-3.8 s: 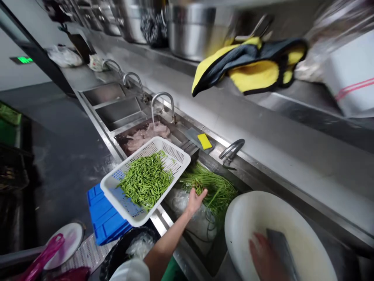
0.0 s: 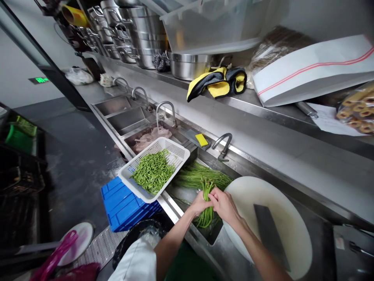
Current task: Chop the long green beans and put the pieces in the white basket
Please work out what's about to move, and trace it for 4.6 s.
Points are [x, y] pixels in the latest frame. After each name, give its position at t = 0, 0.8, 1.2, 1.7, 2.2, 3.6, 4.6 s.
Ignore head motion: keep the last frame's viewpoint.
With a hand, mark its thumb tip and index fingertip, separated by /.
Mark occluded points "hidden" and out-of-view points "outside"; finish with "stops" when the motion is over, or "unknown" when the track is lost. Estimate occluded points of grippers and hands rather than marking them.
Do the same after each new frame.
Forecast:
steel cleaver with black handle: [268, 230] [268, 230] [268, 230] [267, 234] [295, 244] [279, 238] [267, 224]
bunch of long green beans: [206, 203] [211, 205] [211, 202] [207, 187] [255, 215] [250, 218] [238, 212]
left hand: [219, 205]/[216, 200] [216, 199]/[222, 200] [220, 200]/[223, 200] [221, 194]/[220, 190] [264, 216]/[263, 208] [269, 235]/[268, 220] [254, 218]/[255, 207]
right hand: [210, 194]/[210, 198] [216, 187]/[218, 185] [221, 184]/[222, 181] [269, 276]/[271, 262] outside/[305, 276] [303, 275]/[295, 274] [290, 252]/[283, 255]

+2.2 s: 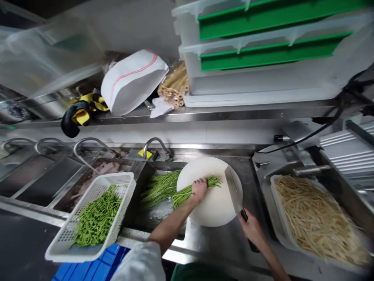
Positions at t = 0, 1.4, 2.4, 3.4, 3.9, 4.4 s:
steel cleaver with black handle: [233, 190] [223, 190] [212, 185] [243, 199] [225, 190] [138, 240]
bunch of long green beans: [193, 191] [191, 197] [186, 198] [192, 175] stops
trimmed green bean tips: hidden hidden [218, 185] [217, 186] [227, 194] [141, 248]
left hand: [203, 187]/[202, 181] [211, 198]/[208, 187] [203, 192]/[201, 183] [218, 186]/[217, 176] [235, 198]/[227, 184] [142, 239]/[141, 233]
right hand: [239, 214]/[237, 208] [233, 209]/[232, 212] [223, 200]/[223, 205] [248, 215]/[256, 229] [227, 213]/[229, 222] [169, 257]/[168, 260]

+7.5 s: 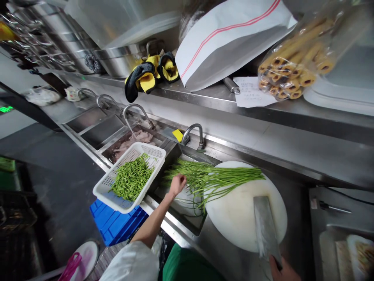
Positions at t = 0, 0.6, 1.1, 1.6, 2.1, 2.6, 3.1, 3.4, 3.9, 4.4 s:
steel cleaver with black handle: [265, 226] hidden hidden [290, 232] [279, 223] [268, 214] [258, 197] [264, 198] [250, 197] [241, 198]
bunch of long green beans: [225, 180] [225, 180] [225, 180] [221, 177] [226, 201] [224, 200] [223, 201] [227, 200] stops
left hand: [185, 181]/[187, 182] [153, 240]/[157, 221] [174, 214]/[181, 205] [244, 187]/[239, 172] [243, 217]/[240, 196] [252, 212]/[248, 196] [251, 212]/[248, 197] [247, 217]/[240, 191] [240, 214]/[236, 193] [229, 207]/[228, 191]

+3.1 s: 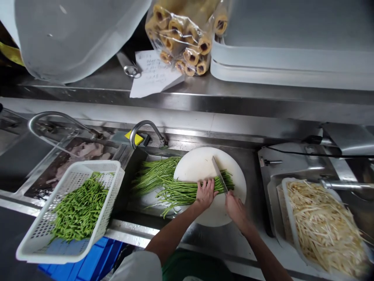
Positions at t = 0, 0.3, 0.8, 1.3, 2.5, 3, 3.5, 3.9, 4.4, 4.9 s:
steel cleaver with black handle: [220, 176] [224, 176] [214, 179] [207, 183] [196, 184] [214, 180] [199, 185] [205, 181] [193, 186] [198, 185]
bunch of long green beans: [194, 190] [196, 189] [195, 189] [195, 188] [194, 190] [198, 188] [200, 187] [202, 186] [204, 187] [206, 185]
left hand: [218, 191]/[214, 178] [214, 198]/[204, 177] [209, 198]/[202, 179] [199, 195]/[195, 180] [191, 195]/[188, 182] [202, 192]/[192, 178] [192, 195]/[188, 182] [198, 194]/[190, 181] [190, 199]/[185, 186] [193, 200]/[181, 183]
right hand: [231, 198]/[228, 198] [231, 201]/[230, 203] [222, 202]/[221, 203] [215, 208]/[213, 208] [207, 211]/[205, 209] [222, 202]/[223, 205] [209, 205]/[209, 208] [214, 199]/[215, 202] [206, 208]/[205, 208] [209, 206]/[211, 207]

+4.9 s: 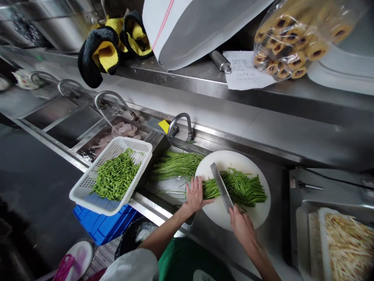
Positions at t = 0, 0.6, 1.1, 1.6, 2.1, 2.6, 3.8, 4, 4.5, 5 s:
steel cleaver with black handle: [221, 186] [215, 186] [216, 188] [210, 183] [210, 188] [216, 190] [218, 189] [219, 191] [235, 192] [280, 227]
bunch of long green beans: [230, 188] [231, 188] [234, 187] [235, 186] [235, 185] [238, 187] stops
left hand: [212, 198]/[203, 179] [206, 196]/[205, 183] [208, 201]/[205, 185] [207, 197]/[208, 191] [201, 191]/[201, 183] [207, 196]/[209, 194] [203, 197]/[203, 184] [202, 197]/[206, 186] [205, 190]/[206, 191] [234, 184]/[230, 170]
right hand: [230, 209]/[231, 211] [223, 202]/[223, 205] [228, 212]/[228, 215] [222, 204]/[221, 204] [223, 211]/[221, 213] [225, 208]/[225, 212] [226, 207]/[227, 210] [227, 210]/[228, 213] [241, 218]/[241, 221] [279, 253]/[278, 259]

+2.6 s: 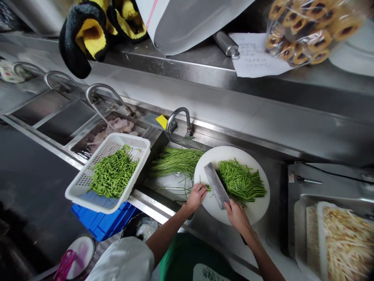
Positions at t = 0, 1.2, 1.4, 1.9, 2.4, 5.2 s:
steel cleaver with black handle: [216, 185] [218, 185] [219, 186] [236, 188] [280, 220] [280, 225]
left hand: [208, 191]/[210, 189] [204, 192]/[204, 179] [202, 192]/[207, 181] [205, 185]/[207, 186] [235, 180]/[231, 165] [138, 156]/[136, 154]
right hand: [226, 203]/[226, 207] [227, 202]/[227, 205] [228, 205]/[228, 208] [242, 212]/[242, 215] [279, 245]/[277, 251] [276, 242]/[279, 259]

